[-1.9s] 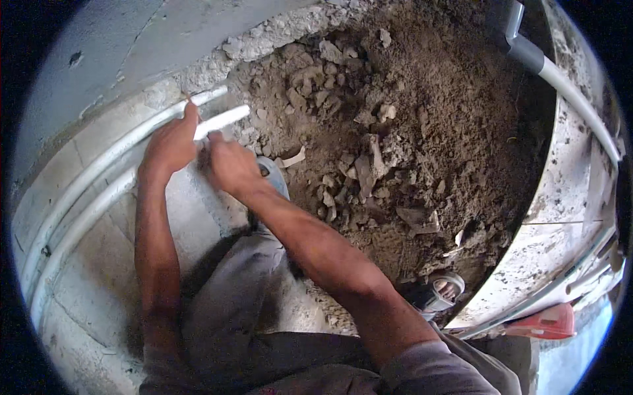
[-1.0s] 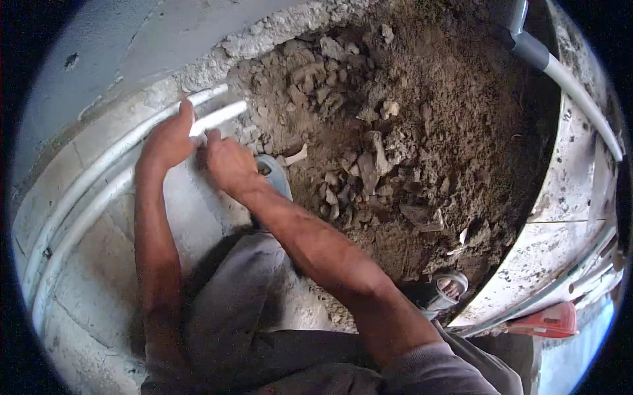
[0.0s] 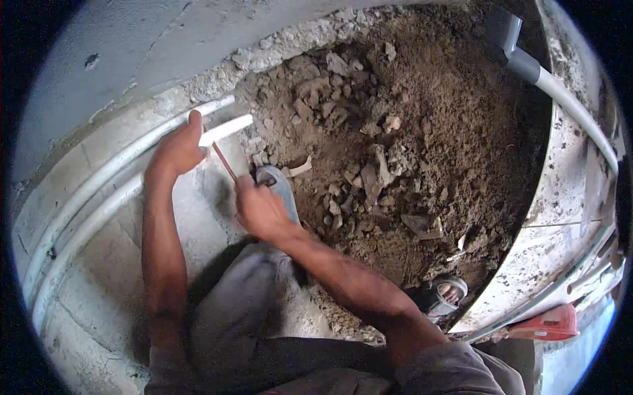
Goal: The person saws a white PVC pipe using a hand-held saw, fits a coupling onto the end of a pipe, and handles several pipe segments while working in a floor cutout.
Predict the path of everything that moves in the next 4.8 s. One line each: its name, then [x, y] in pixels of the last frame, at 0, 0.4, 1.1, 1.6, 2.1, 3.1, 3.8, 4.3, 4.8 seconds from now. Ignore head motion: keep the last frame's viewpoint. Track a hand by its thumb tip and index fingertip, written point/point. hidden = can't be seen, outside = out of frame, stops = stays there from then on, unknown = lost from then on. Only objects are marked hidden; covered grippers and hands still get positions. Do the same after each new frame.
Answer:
orange hacksaw blade: [226, 165] [233, 145] [226, 147] [224, 122] [232, 150] [226, 148] [228, 163] [227, 162] [225, 124]
short white PVC pipe piece: [232, 125] [251, 114] [247, 123] [254, 113] [246, 116] [247, 126] [238, 123] [236, 124] [252, 116]
long white PVC pipe: [104, 210] [113, 194] [111, 204] [114, 191] [109, 198] [111, 207] [107, 208] [105, 209] [115, 194]
left hand: [208, 146]/[203, 119] [209, 139]/[203, 105] [212, 142]/[205, 116] [216, 142]/[208, 113] [217, 141]/[211, 111] [214, 144]/[208, 116] [216, 141]/[211, 111] [210, 147]/[205, 117] [216, 141]/[211, 113]
right hand: [247, 188]/[249, 182] [241, 164]/[243, 158] [243, 170]/[244, 164] [246, 165]/[247, 160] [244, 168]/[246, 163] [241, 176]/[246, 167] [243, 169]/[247, 163] [243, 185]/[244, 171] [240, 171]/[242, 161]

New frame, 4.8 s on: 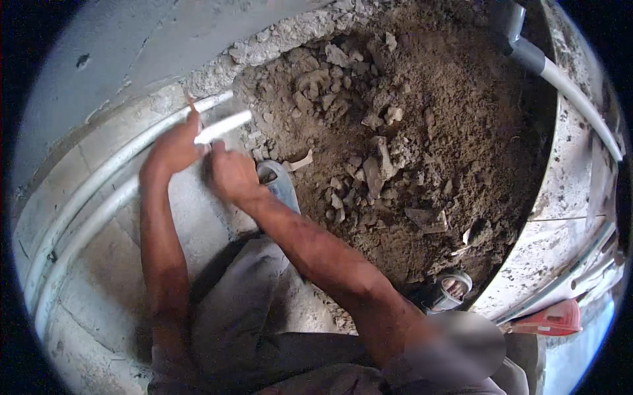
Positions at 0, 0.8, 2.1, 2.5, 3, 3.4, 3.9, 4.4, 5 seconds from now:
orange hacksaw blade: [205, 132] [211, 159] [198, 135] [209, 165] [203, 175] [262, 144] [441, 260] [435, 269] [549, 168]
short white PVC pipe piece: [230, 122] [221, 124] [224, 129] [218, 129] [233, 124] [233, 124] [233, 124] [256, 109] [509, 165]
long white PVC pipe: [103, 211] [97, 220] [101, 222] [95, 222] [97, 221] [88, 215] [77, 219] [88, 197] [88, 197]
left hand: [197, 150]/[190, 123] [194, 152]/[185, 125] [195, 145]/[187, 123] [191, 157]/[184, 128] [193, 152]/[184, 130] [178, 152]/[174, 128] [166, 150]/[171, 142] [247, 121]/[219, 114] [391, 149]/[386, 122]
right hand: [223, 179]/[225, 168] [228, 181]/[229, 172] [221, 184]/[223, 174] [222, 187]/[225, 176] [222, 201]/[223, 187] [298, 175]/[303, 171] [493, 301]/[493, 293] [452, 308]/[457, 306] [525, 248]/[526, 231]

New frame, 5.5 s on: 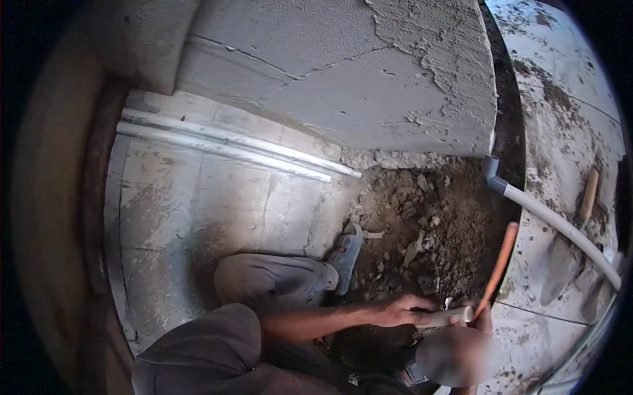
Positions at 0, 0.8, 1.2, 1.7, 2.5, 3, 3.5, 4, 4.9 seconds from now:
orange hacksaw blade: [497, 272] [423, 283] [426, 273] [409, 273] [401, 294] [391, 301] [429, 281] [437, 294] [359, 327]
short white PVC pipe piece: [445, 318] [439, 356] [444, 367] [425, 363] [389, 322] [379, 313] [393, 315] [397, 317] [374, 313]
left hand: [428, 323]/[436, 311] [393, 309]/[401, 297] [394, 301]/[400, 287] [391, 295]/[390, 282] [393, 309]/[391, 299] [373, 317]/[384, 301] [383, 314]/[388, 298] [385, 315]/[390, 301] [386, 284]/[381, 294]
right hand: [455, 317]/[466, 306] [407, 321]/[415, 316] [409, 311]/[410, 298] [401, 306]/[399, 301] [388, 324]/[398, 317] [390, 321]/[404, 321] [410, 313]/[413, 314] [420, 311]/[421, 317] [380, 338]/[390, 322]

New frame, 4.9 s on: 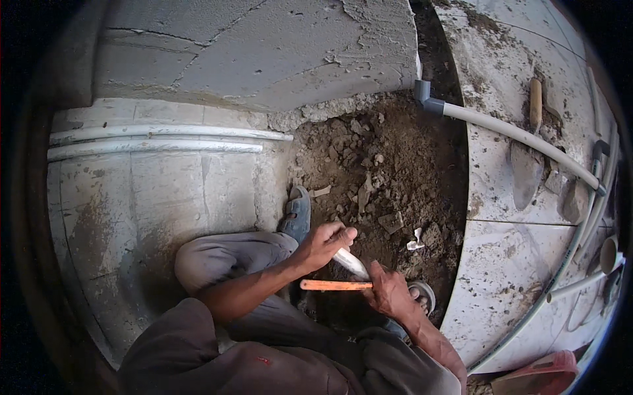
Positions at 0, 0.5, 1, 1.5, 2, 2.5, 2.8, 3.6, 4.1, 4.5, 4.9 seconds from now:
orange hacksaw blade: [339, 285] [368, 235] [395, 222] [402, 224] [397, 221] [395, 220] [394, 220] [405, 219] [369, 239] [413, 211] [489, 223]
short white PVC pipe piece: [349, 262] [369, 254] [379, 256] [377, 259] [375, 257] [374, 256] [374, 257] [376, 255] [362, 258] [405, 234] [533, 239]
left hand: [351, 231]/[350, 244] [363, 251]/[363, 246] [365, 254]/[360, 255] [364, 270]/[355, 259] [361, 271]/[355, 257] [359, 266]/[359, 251] [360, 266]/[360, 251] [357, 252]/[359, 242] [354, 243]/[354, 237] [335, 216]/[339, 220] [355, 256]/[365, 252]
right hand: [365, 291]/[368, 271] [379, 267]/[389, 257] [383, 263]/[391, 251] [392, 255]/[397, 251] [390, 254]/[395, 252] [389, 254]/[394, 253] [390, 254]/[394, 252] [385, 270]/[391, 256] [369, 281]/[373, 270] [399, 258]/[409, 244] [525, 257]/[533, 256]

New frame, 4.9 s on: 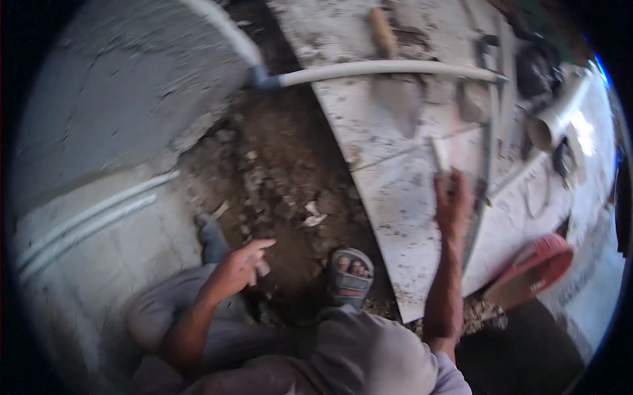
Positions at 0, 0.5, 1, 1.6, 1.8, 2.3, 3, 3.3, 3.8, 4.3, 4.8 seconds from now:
orange hacksaw blade: [379, 165] [463, 144] [464, 163] stops
short white PVC pipe piece: [441, 158] [465, 143] [467, 150] stops
left hand: [265, 256]/[274, 248] [276, 263]/[279, 246] [281, 264]/[272, 270] [276, 264]/[278, 250] [236, 243]/[235, 231] [134, 210]/[136, 207] [139, 206]/[140, 201] [149, 205]/[151, 198] [146, 201]/[149, 190] [155, 201]/[155, 191] [155, 195]/[153, 193]
right hand: [443, 179]/[452, 174] [463, 170]/[477, 156] [414, 160]/[426, 141] [411, 159]/[422, 143] [415, 160]/[425, 142] [413, 161]/[421, 144] [412, 160]/[421, 143] [415, 164]/[423, 148] [406, 163]/[418, 146] [409, 163]/[421, 146] [404, 163]/[416, 146]

